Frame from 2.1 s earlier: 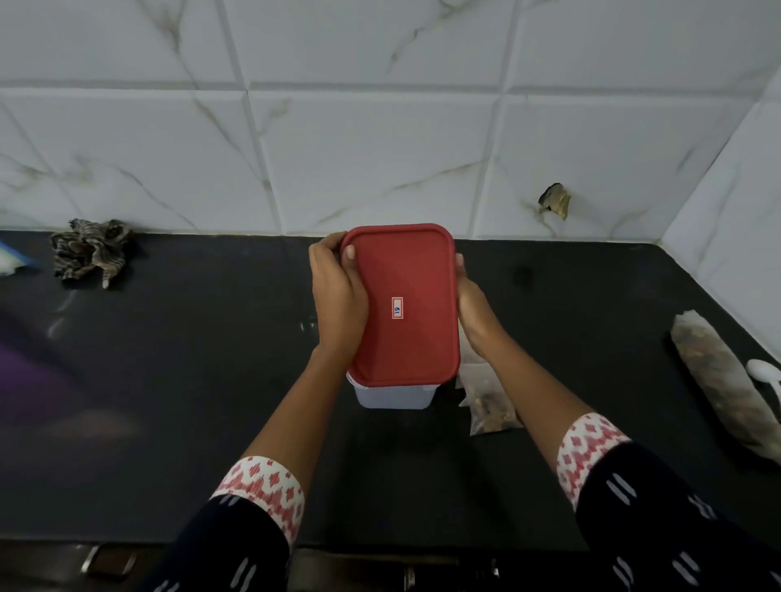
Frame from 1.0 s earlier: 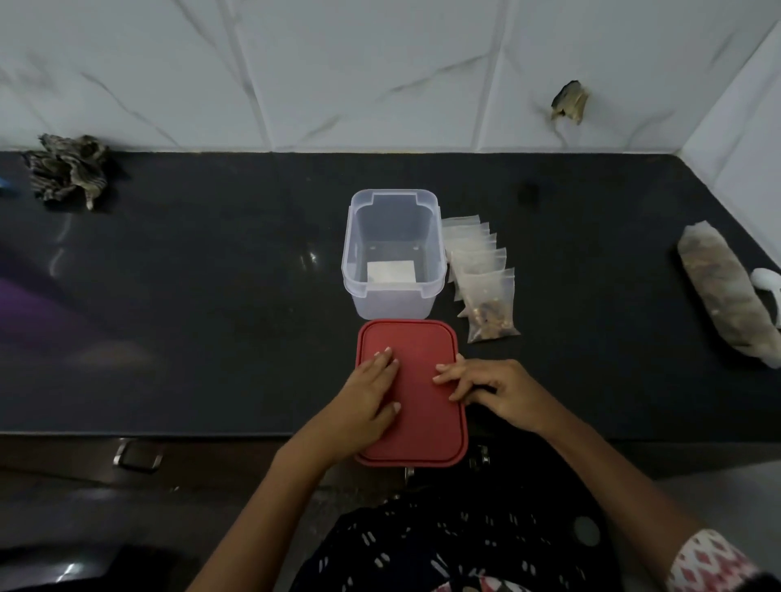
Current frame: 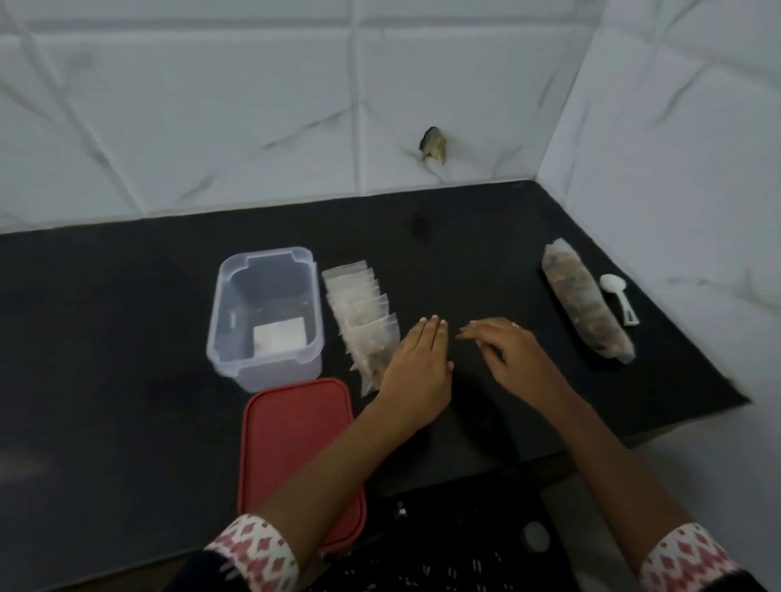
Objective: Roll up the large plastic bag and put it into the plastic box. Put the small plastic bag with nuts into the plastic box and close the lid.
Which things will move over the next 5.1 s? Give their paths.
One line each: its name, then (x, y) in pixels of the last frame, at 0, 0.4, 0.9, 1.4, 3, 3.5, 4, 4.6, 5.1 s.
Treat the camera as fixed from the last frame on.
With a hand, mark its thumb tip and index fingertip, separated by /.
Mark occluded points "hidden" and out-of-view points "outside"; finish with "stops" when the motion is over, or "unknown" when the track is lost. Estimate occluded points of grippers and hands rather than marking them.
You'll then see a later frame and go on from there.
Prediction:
large rolled plastic bag of nuts: (587, 302) (580, 291) (577, 299) (516, 280) (259, 289) (263, 293) (264, 296) (252, 297) (244, 294)
left hand: (450, 357)/(444, 312) (553, 320)/(541, 296) (567, 314)/(566, 287) (509, 277)/(497, 255) unknown
right hand: (484, 343)/(460, 336) (585, 302)/(596, 287) (565, 297)/(576, 298) (503, 278)/(504, 267) (266, 331)/(272, 332) (270, 327)/(278, 284) (244, 301)/(265, 307) (269, 299)/(269, 291) (282, 264)/(266, 255)

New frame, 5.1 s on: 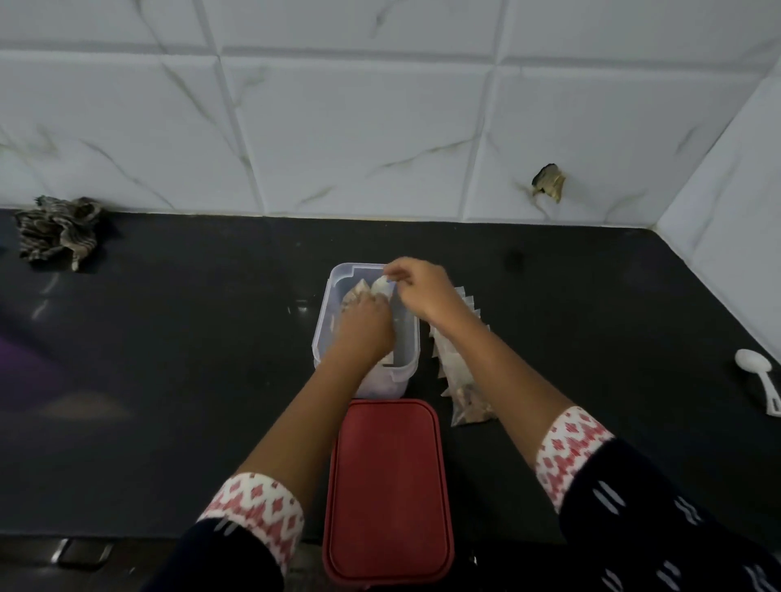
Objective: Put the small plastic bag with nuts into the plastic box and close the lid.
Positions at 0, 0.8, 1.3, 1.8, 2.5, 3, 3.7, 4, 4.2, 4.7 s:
large rolled plastic bag of nuts: (366, 303) (362, 319) stops
small zip bags of nuts: (467, 393) (480, 373) (474, 353) (477, 304) (382, 307) (385, 308) (399, 296) stops
left hand: (380, 316)/(376, 293) (464, 372)/(447, 339) (460, 358)/(439, 326) (438, 293)/(422, 268) (358, 296)/(363, 291) (385, 313)/(361, 293) (467, 341)/(440, 304) (463, 348)/(440, 320) (458, 328)/(439, 303) (448, 327)/(436, 306)
right hand: (400, 279)/(384, 268) (505, 359)/(499, 356) (489, 341)/(486, 338) (502, 287)/(501, 281) (406, 282)/(405, 278) (403, 284)/(407, 275) (481, 320)/(485, 311) (479, 329)/(477, 328) (481, 313)/(479, 313) (473, 316)/(473, 317)

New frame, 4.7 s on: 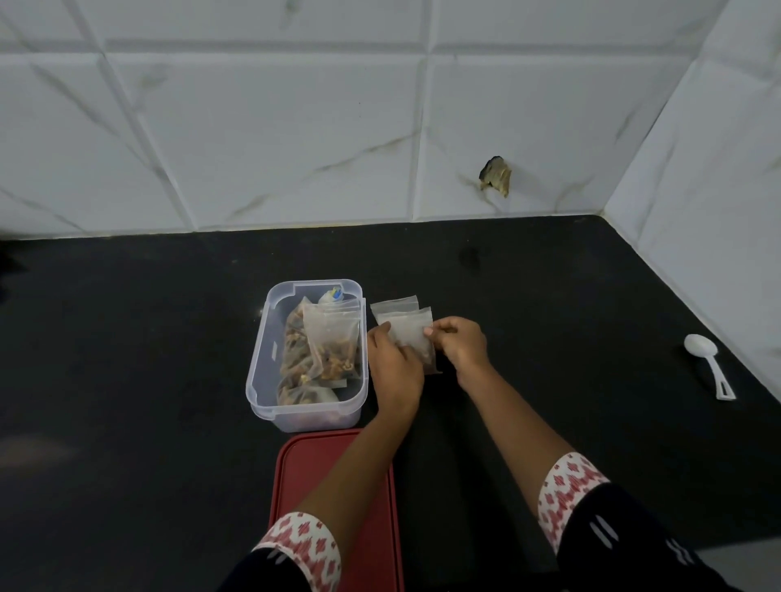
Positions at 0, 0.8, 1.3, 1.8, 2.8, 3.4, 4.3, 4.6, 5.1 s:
red plastic lid: (330, 507) (330, 507) (330, 507) (330, 507) (330, 507) (330, 507) (330, 507) (330, 507) (333, 529)
small zip bags of nuts: (410, 336) (372, 283) (330, 342) (338, 348) (333, 361) hidden hidden hidden hidden
small zip bag of nuts: (394, 305) (394, 305) hidden hidden (402, 313) (359, 292) (331, 356) stops
left hand: (399, 347)/(386, 323) (329, 269)/(332, 256) (285, 328)/(290, 326) (337, 353)/(311, 318) (408, 323)/(383, 313) (328, 300)/(328, 267) (327, 381)/(304, 338) (232, 391)/(232, 375) (269, 443)/(282, 441)
right hand: (427, 329)/(427, 329) (396, 273)/(395, 272) (346, 318)/(346, 309) (346, 332)/(354, 319) (413, 317)/(411, 313) (379, 259)/(373, 263) (348, 333)/(349, 309) (397, 414)/(374, 402) (383, 469)/(360, 441)

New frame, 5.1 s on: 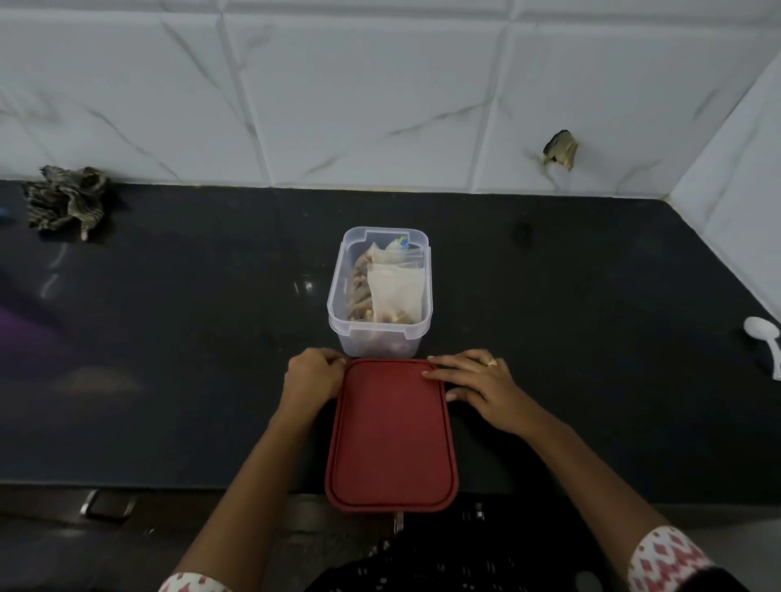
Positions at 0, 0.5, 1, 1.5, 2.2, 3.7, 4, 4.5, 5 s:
red plastic lid: (392, 433) (385, 271) (382, 271) (439, 285) (455, 292) stops
clear plastic box: (382, 292) (382, 292) (382, 292) (441, 345) (453, 350) (455, 351) (445, 350) stops
left hand: (339, 360)/(348, 363) (320, 289)/(332, 331) (329, 297)/(333, 294) (398, 317)/(403, 329) (420, 230)/(420, 243) (421, 280)/(390, 263) (552, 264)/(525, 221) (748, 336)/(734, 316) (752, 347)/(765, 330)
right hand: (439, 390)/(418, 369) (440, 293)/(427, 302) (430, 283)/(426, 281) (491, 302)/(482, 287) (499, 238)/(479, 249) (506, 264)/(503, 251) (575, 274)/(568, 245) outside/(779, 301) outside/(766, 335)

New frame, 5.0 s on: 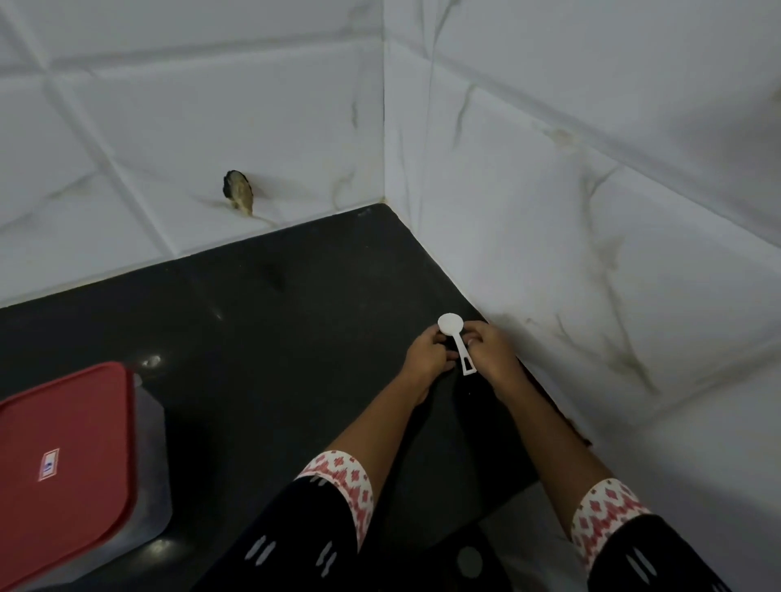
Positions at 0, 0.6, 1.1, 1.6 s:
white plastic spoon: (458, 338) (272, 374) (190, 413) (190, 408)
left hand: (439, 355)/(452, 329) (259, 390)/(271, 355) (171, 417)/(194, 416) (202, 427)/(186, 417)
right hand: (472, 343)/(455, 331) (289, 388)/(274, 363) (213, 431)/(201, 415) (221, 422)/(213, 405)

